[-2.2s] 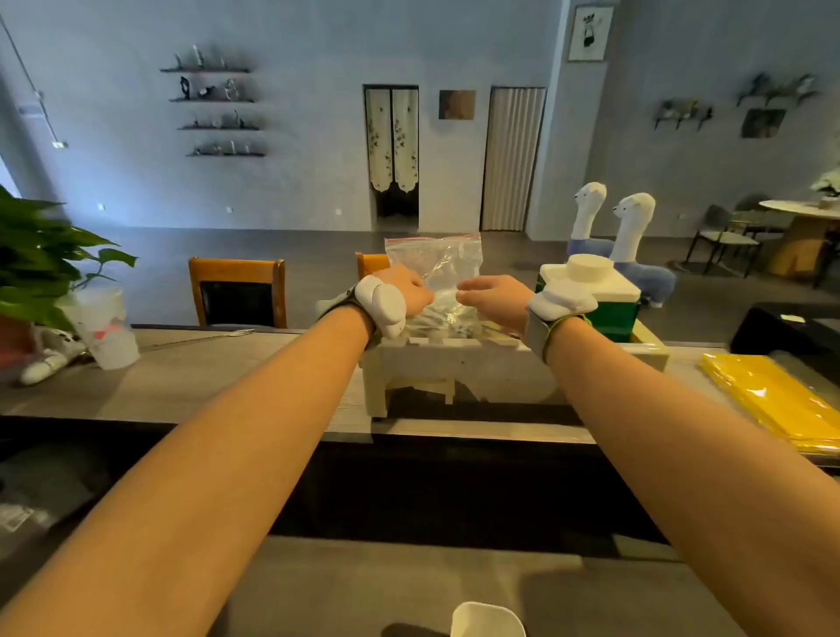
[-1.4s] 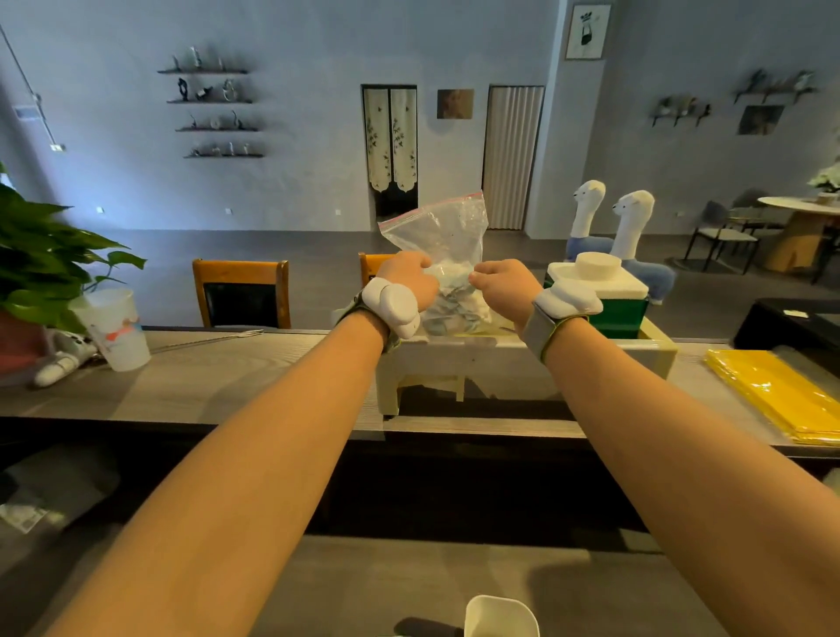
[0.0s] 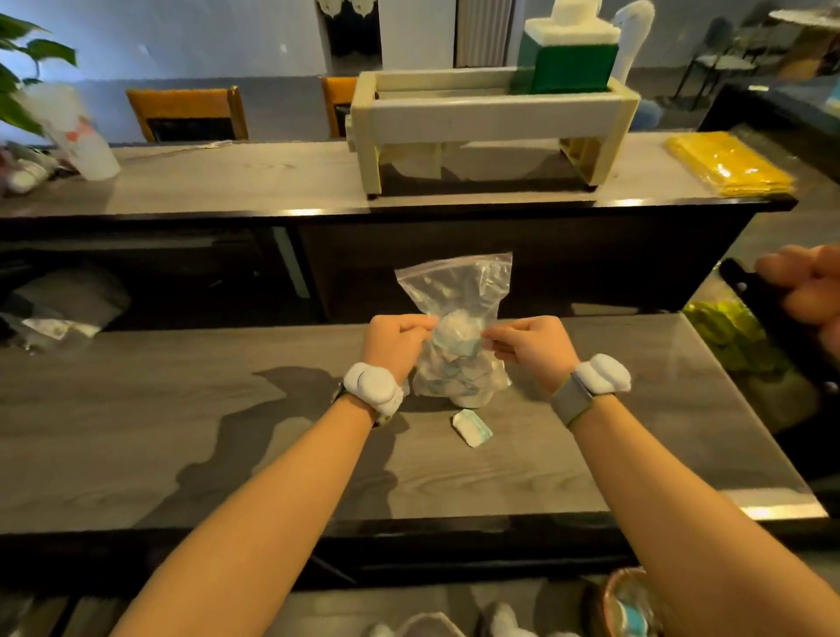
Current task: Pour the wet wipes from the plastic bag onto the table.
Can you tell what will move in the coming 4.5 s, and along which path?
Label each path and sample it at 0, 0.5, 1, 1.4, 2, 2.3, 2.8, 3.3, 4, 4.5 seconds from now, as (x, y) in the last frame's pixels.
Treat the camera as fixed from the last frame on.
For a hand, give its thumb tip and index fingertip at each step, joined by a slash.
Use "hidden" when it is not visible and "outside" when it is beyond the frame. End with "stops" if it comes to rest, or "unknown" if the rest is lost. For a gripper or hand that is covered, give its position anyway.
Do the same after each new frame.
clear zip plastic bag: (458, 331) (450, 409) (448, 407) (453, 418) (453, 415) (452, 414) (455, 412) (429, 420) (396, 396) (390, 367)
pile of wet wipe packets: (459, 360) (456, 428) (453, 428) (459, 430) (457, 426) (455, 427) (460, 428) (436, 437) (401, 397) (396, 391)
left hand: (425, 331)/(439, 319) (410, 422)/(431, 421) (404, 353)/(415, 370) (438, 368)/(439, 372) (442, 364)/(446, 355) (424, 391)/(424, 381) (427, 441)/(415, 413) (420, 429)/(409, 432) (367, 407)/(367, 391) (359, 323)/(361, 329)
right hand: (486, 330)/(482, 334) (485, 410)/(482, 423) (482, 407)/(487, 410) (457, 376)/(453, 362) (478, 421)/(463, 370) (479, 405)/(488, 393) (485, 428)/(489, 411) (443, 440)/(451, 408) (414, 381)/(418, 395) (428, 329)/(416, 325)

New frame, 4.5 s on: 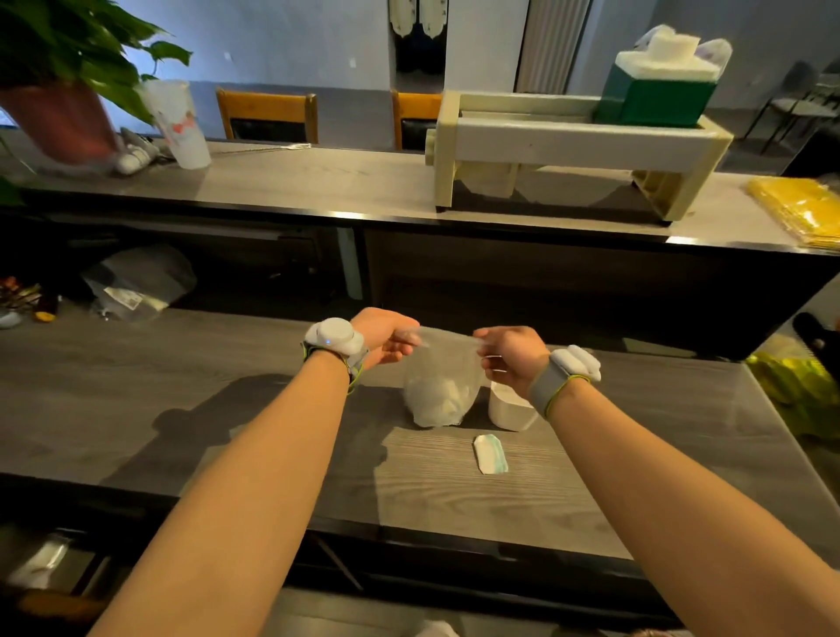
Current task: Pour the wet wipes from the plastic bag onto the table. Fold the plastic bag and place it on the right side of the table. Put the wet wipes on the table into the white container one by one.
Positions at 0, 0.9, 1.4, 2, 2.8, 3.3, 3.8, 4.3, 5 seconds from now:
clear zip plastic bag: (441, 376) (468, 320) (634, 369) (709, 440) stops
white plastic container: (512, 407) (512, 407) (512, 407) (512, 407) (512, 407) (522, 389) (537, 382) (508, 369) (529, 385)
pile of wet wipe packets: (440, 401) (435, 420) stops
small stack of wet wipe packets: hidden hidden hidden (517, 396) hidden hidden hidden hidden (479, 383)
left hand: (418, 328)/(418, 335) (432, 321)/(447, 294) (613, 348)/(618, 339) (666, 425)/(681, 420) (611, 358)/(621, 360) (506, 382)/(494, 392) (511, 393)/(504, 385) (460, 364)/(493, 378) (501, 389)/(506, 379)
right hand: (485, 343)/(473, 338) (516, 301)/(521, 315) (666, 369)/(677, 358) (748, 460)/(741, 436) (613, 413)/(612, 399) (562, 432)/(550, 404) (571, 368)/(548, 380) (515, 338)/(527, 327) (566, 374)/(550, 392)

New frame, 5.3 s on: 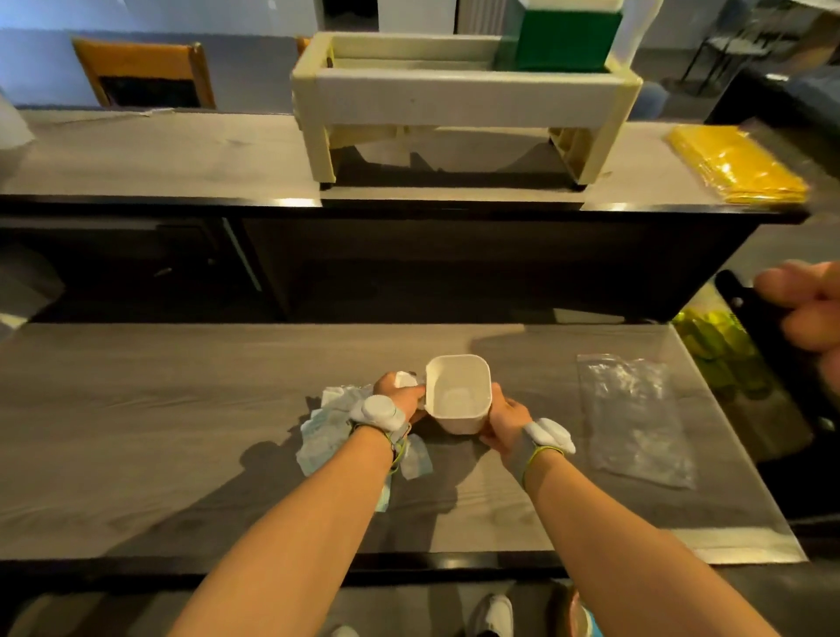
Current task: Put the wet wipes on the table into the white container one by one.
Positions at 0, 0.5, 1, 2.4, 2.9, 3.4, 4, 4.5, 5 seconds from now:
white and blue wet wipe packet: (416, 457) (416, 457) (416, 457) (411, 454) (419, 465) (404, 450) (336, 441) (342, 438) hidden
small stack of wet wipe packets: (406, 381) (400, 398) (373, 417) (359, 439) (354, 436) (353, 440) (337, 441) (343, 437) (374, 406)
left hand: (428, 391)/(427, 388) (406, 396)/(402, 397) (371, 420)/(378, 420) (360, 438)/(359, 428) (354, 436)/(352, 423) (348, 435)/(350, 429) (339, 433)/(339, 427) (347, 432)/(346, 424) (374, 381)/(373, 392)
right hand: (487, 382)/(475, 404) (514, 394)/(508, 405) (377, 437)/(389, 424) (411, 458)/(426, 458) (420, 473)/(434, 469) (398, 460)/(405, 464) (367, 493)/(390, 460) (391, 442)/(387, 443) (375, 396)/(383, 384)

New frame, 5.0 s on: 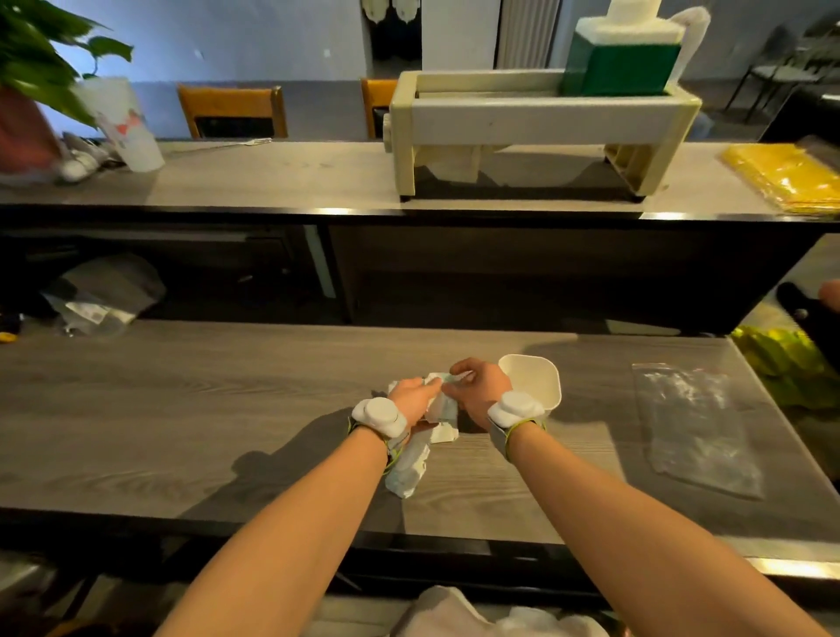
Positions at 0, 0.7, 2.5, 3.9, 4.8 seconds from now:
small stack of wet wipe packets: (441, 397) (542, 362) (503, 405) stops
small stack of wet wipe packets: hidden hidden hidden (410, 400) (434, 410)
left hand: (443, 372)/(439, 385) (502, 361)/(493, 370) (492, 391)/(491, 398) (400, 393)/(401, 394) (435, 395)/(434, 400)
right hand: (443, 386)/(450, 376) (540, 363)/(554, 372) (514, 378)/(514, 381) (415, 405)/(423, 403) (432, 413)/(437, 401)

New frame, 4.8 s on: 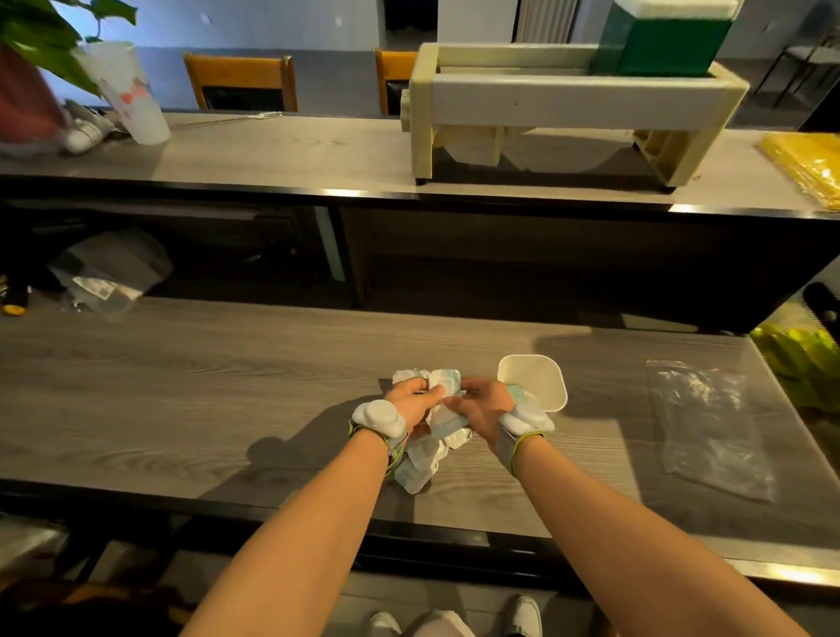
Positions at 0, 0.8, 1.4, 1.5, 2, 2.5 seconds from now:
small stack of wet wipe packets: (445, 401) (404, 393) (401, 417) (402, 419) (429, 400) (473, 379)
left hand: (447, 385)/(445, 390) (395, 396)/(403, 385) (392, 419)/(394, 407) (394, 423)/(395, 415) (416, 397)/(424, 402) (463, 351)/(466, 360)
right hand: (443, 403)/(448, 391) (446, 389)/(439, 379) (466, 419)/(458, 415) (475, 421)/(466, 417) (440, 400)/(441, 399) (468, 377)/(472, 387)

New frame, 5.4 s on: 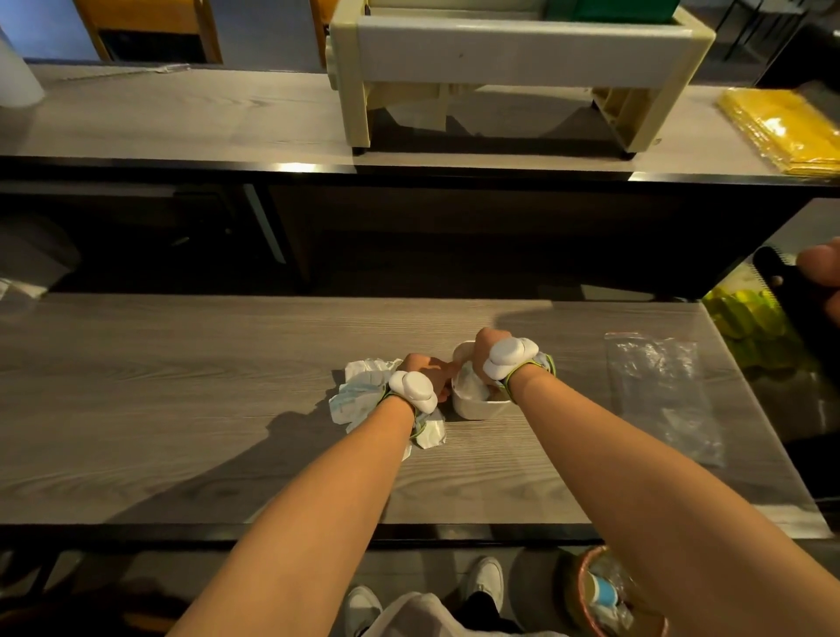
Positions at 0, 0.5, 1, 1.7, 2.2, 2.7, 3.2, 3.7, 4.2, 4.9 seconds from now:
small stack of wet wipe packets: hidden hidden (386, 456) (384, 455) (383, 457) (388, 455) (424, 457) (432, 451) (400, 423) (370, 412)
left hand: (463, 365)/(448, 384) (460, 366)/(455, 383) (387, 400)/(388, 410) (379, 473)/(367, 436) (379, 475)/(374, 446) (380, 464)/(373, 456) (415, 446)/(413, 446) (413, 420)/(414, 435) (388, 408)/(394, 411) (361, 406)/(369, 401)
right hand: (485, 352)/(483, 354) (502, 388)/(509, 378) (450, 366)/(445, 369) (420, 472)/(416, 480) (419, 487)/(418, 474) (420, 476)/(423, 468) (411, 442)/(420, 438) (428, 453)/(421, 448) (402, 420)/(410, 398) (405, 408)/(414, 401)

